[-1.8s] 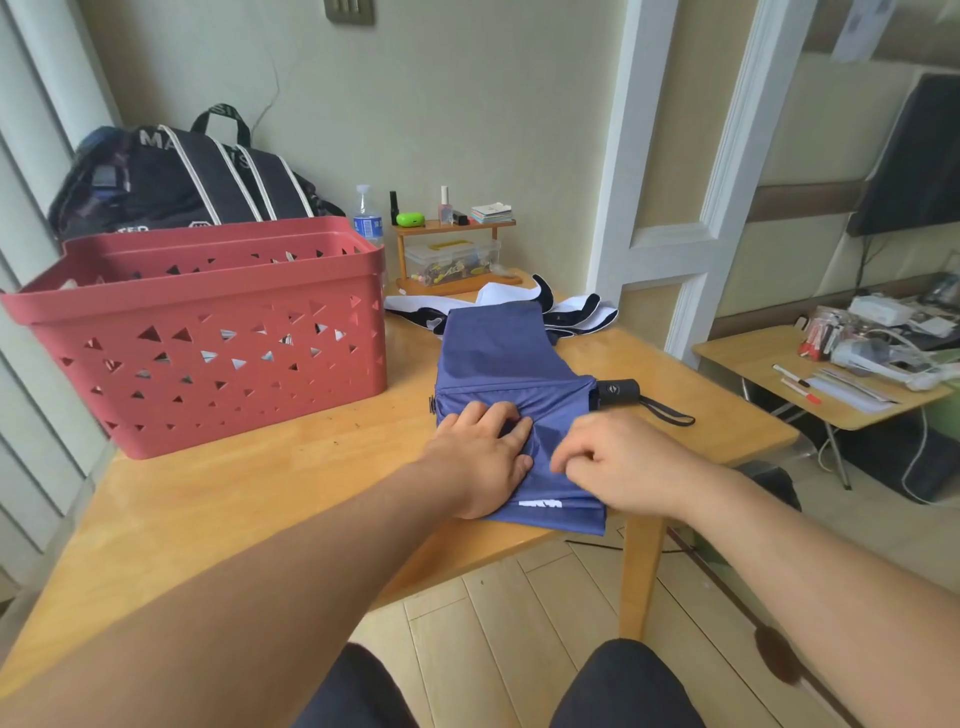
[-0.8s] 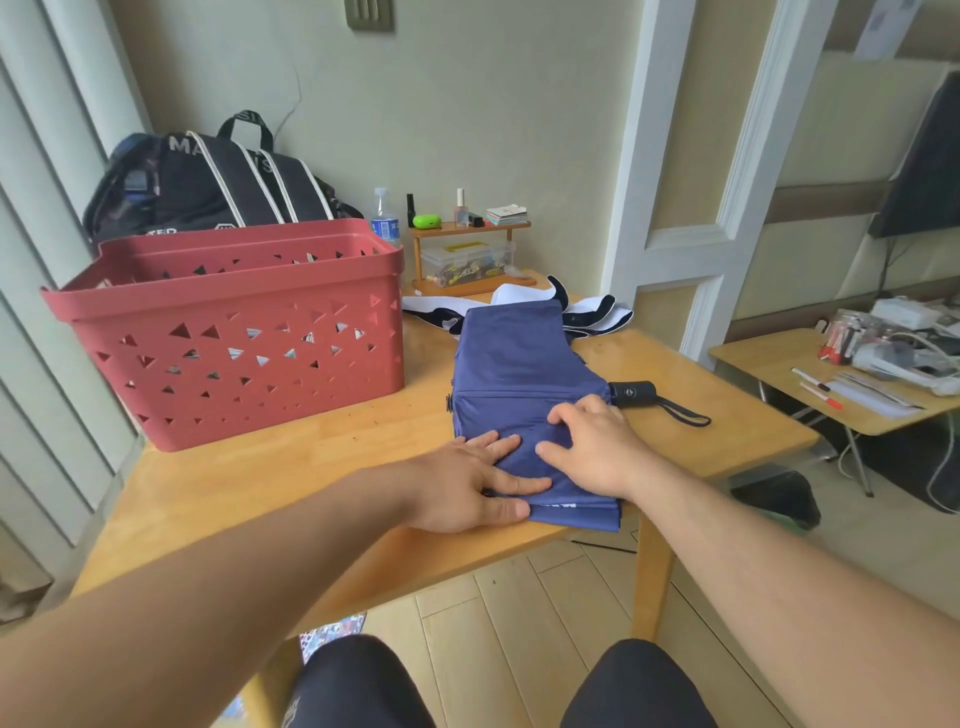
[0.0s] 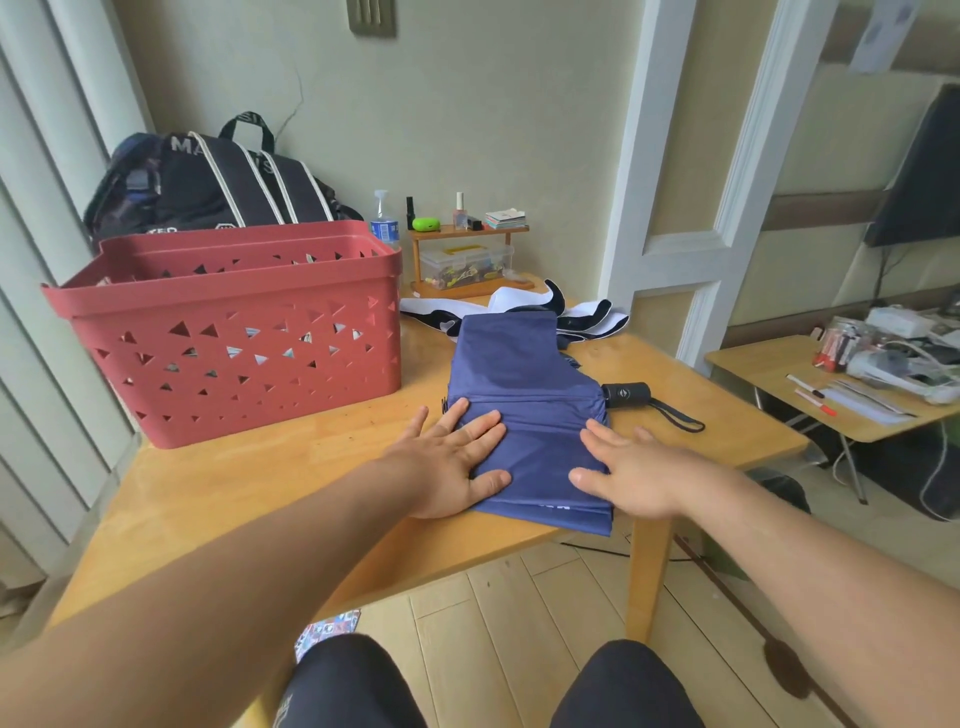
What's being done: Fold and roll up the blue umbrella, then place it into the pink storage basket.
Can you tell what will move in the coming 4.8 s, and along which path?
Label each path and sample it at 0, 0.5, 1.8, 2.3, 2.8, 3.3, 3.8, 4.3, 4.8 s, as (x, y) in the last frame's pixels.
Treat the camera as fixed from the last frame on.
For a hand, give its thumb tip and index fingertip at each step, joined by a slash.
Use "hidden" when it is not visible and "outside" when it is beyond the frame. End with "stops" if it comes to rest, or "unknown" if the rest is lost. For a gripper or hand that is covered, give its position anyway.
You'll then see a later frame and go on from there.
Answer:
left hand: (508, 470)/(502, 421) (508, 476)/(499, 420) (482, 340)/(481, 333) (499, 352)/(491, 359) (502, 398)/(489, 400) (472, 457)/(479, 442) (515, 426)/(529, 411) (501, 464)/(502, 430) (507, 482)/(501, 437)
right hand: (575, 468)/(585, 434) (552, 465)/(561, 423) (549, 465)/(545, 421) (563, 451)/(555, 450) (580, 397)/(573, 343) (600, 474)/(574, 465) (594, 476)/(559, 473) (619, 470)/(580, 486) (542, 444)/(574, 426)

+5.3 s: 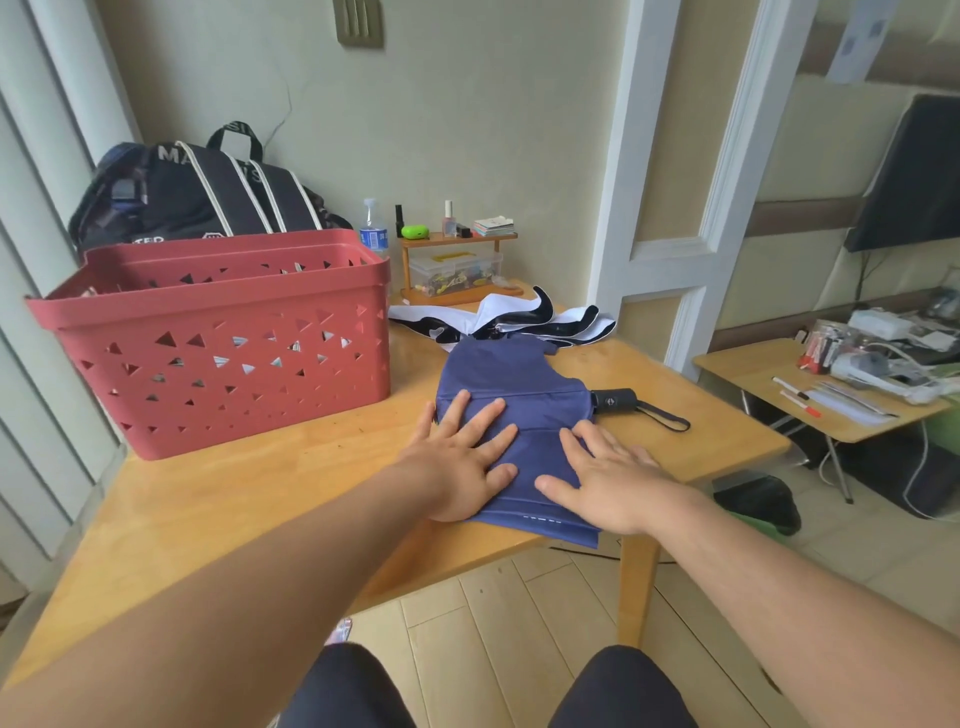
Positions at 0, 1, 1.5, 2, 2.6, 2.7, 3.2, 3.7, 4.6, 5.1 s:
blue folding umbrella: (519, 428) (518, 427) (517, 422) (516, 421) (519, 427) (519, 427) (519, 434) (526, 443) stops
left hand: (513, 462)/(511, 419) (486, 415)/(479, 415) (488, 334)/(456, 318) (464, 315)/(459, 305) (452, 347)/(453, 327) (455, 349)/(454, 330) (454, 363)/(451, 344) (478, 412)/(479, 393) (478, 445)/(483, 406) (465, 472)/(474, 464)
right hand: (538, 473)/(564, 427) (505, 479)/(503, 434) (504, 478)/(502, 432) (504, 477)/(504, 435) (529, 453)/(527, 462) (544, 420)/(551, 452) (563, 376)/(554, 371) (623, 390)/(595, 382) (573, 436)/(570, 410) (590, 484)/(587, 487)

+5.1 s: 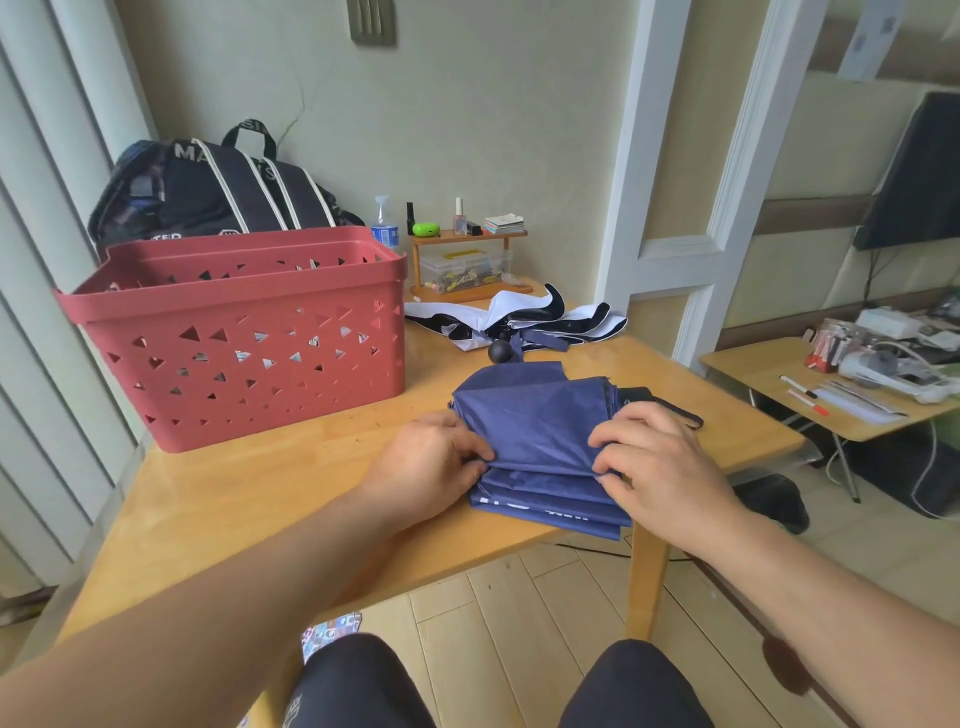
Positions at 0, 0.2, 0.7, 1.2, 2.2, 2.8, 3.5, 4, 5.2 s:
left hand: (483, 465)/(492, 458) (517, 422)/(520, 430) (534, 484)/(529, 439) (512, 517)/(537, 488) (514, 475)/(510, 432) (514, 477)/(505, 435) (490, 360)/(466, 342) (513, 336)/(485, 324) (493, 332)/(499, 324)
right hand: (607, 478)/(604, 481) (598, 480)/(588, 486) (607, 485)/(586, 489) (549, 451)/(548, 435) (561, 403)/(574, 422) (560, 471)/(564, 430) (561, 470)/(563, 427) (562, 471)/(563, 429) (561, 469)/(550, 428)

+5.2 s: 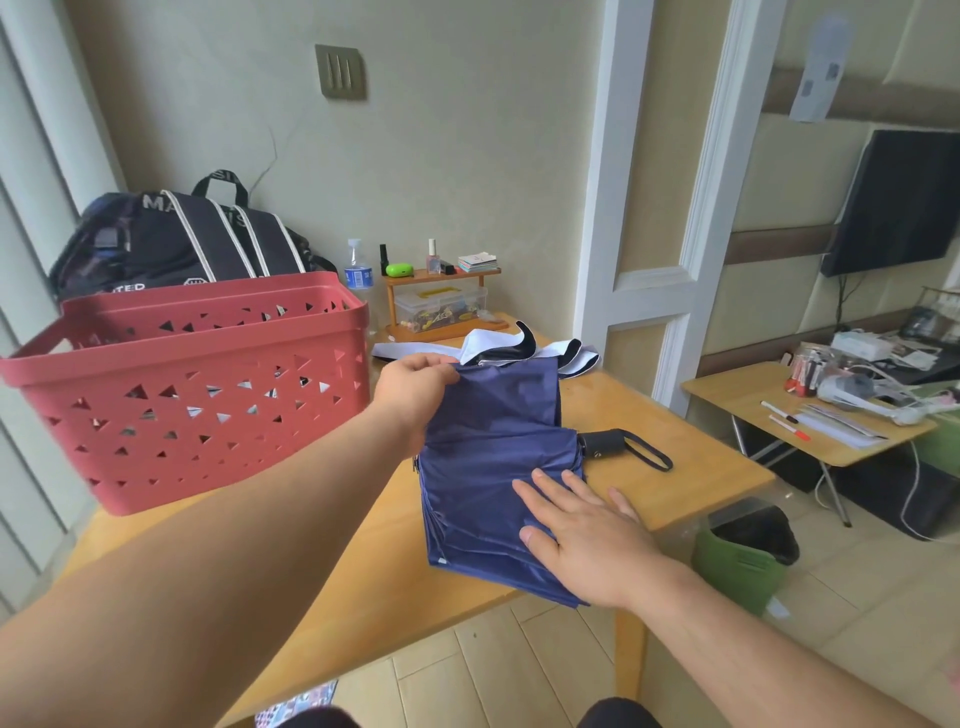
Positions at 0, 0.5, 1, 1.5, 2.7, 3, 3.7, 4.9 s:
blue folding umbrella: (498, 468) (501, 489) (510, 496) (511, 497) (513, 496) (510, 498) (515, 503) (511, 511)
left hand: (456, 377)/(460, 370) (461, 446)/(456, 426) (450, 449)/(457, 434) (455, 468)/(453, 444) (456, 431)/(472, 412) (445, 442)/(450, 446) (458, 487)/(454, 484) (468, 566)/(477, 523)
right hand: (526, 520)/(516, 476) (525, 522)/(516, 481) (554, 448)/(575, 436) (571, 470)/(571, 445) (563, 467)/(556, 447) (576, 482)/(566, 462) (570, 487)/(559, 477) (554, 527)/(520, 500)

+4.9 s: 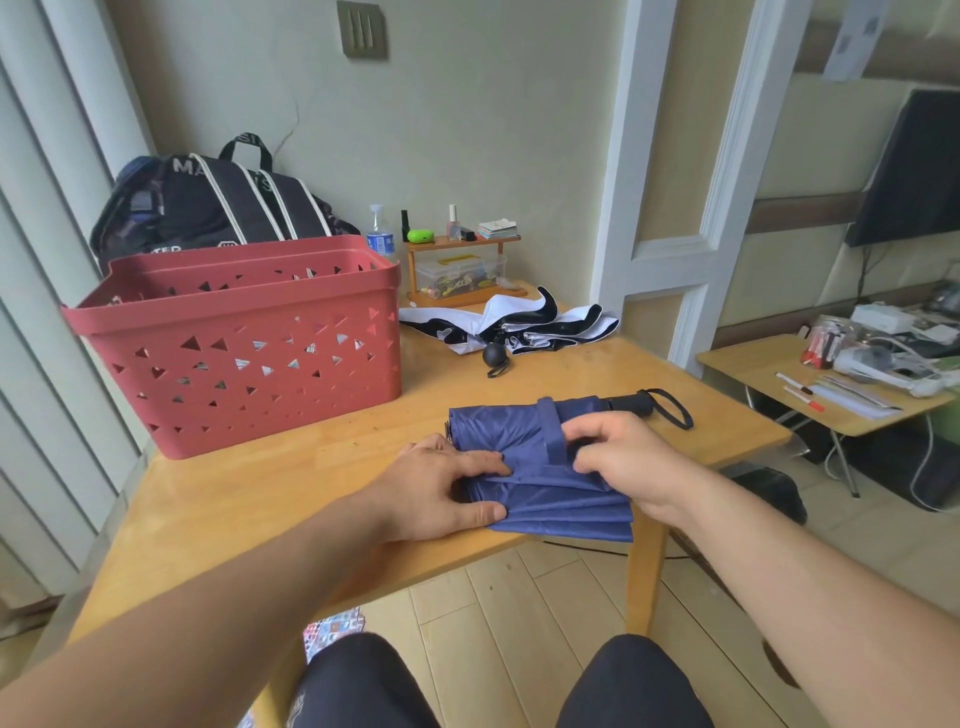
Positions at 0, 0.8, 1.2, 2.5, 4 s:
blue folding umbrella: (540, 458) (543, 463) (543, 462) (546, 468) (440, 352)
left hand: (501, 506)/(507, 470) (501, 450)/(506, 453) (529, 466)/(539, 444) (531, 461)/(504, 416) (361, 350)/(364, 312)
right hand: (581, 473)/(549, 448) (567, 445)/(550, 439) (588, 476)/(570, 448) (550, 433)/(546, 410) (542, 337)/(533, 304)

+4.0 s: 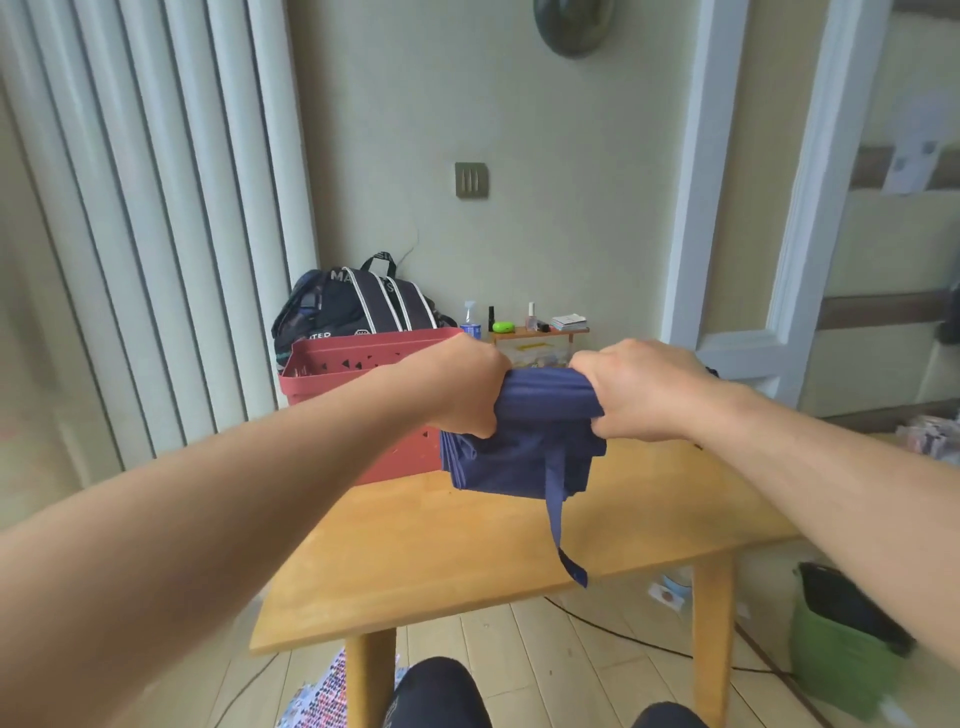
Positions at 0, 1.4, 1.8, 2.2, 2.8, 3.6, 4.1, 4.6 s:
blue folding umbrella: (533, 420) (556, 440) (558, 440) (566, 445) (571, 445) (564, 459) (571, 461) (554, 439)
left hand: (481, 415)/(484, 391) (519, 447)/(507, 429) (516, 452)/(520, 404) (534, 448)/(528, 413) (519, 448)/(510, 436) (544, 472)/(560, 430) (499, 450)/(506, 444) (500, 458)/(489, 464)
right hand: (605, 414)/(599, 391) (586, 434)/(590, 410) (607, 437)/(606, 420) (614, 470)/(624, 458) (545, 447)/(570, 424) (612, 475)/(619, 459) (612, 490)/(603, 466) (562, 444)/(578, 410)

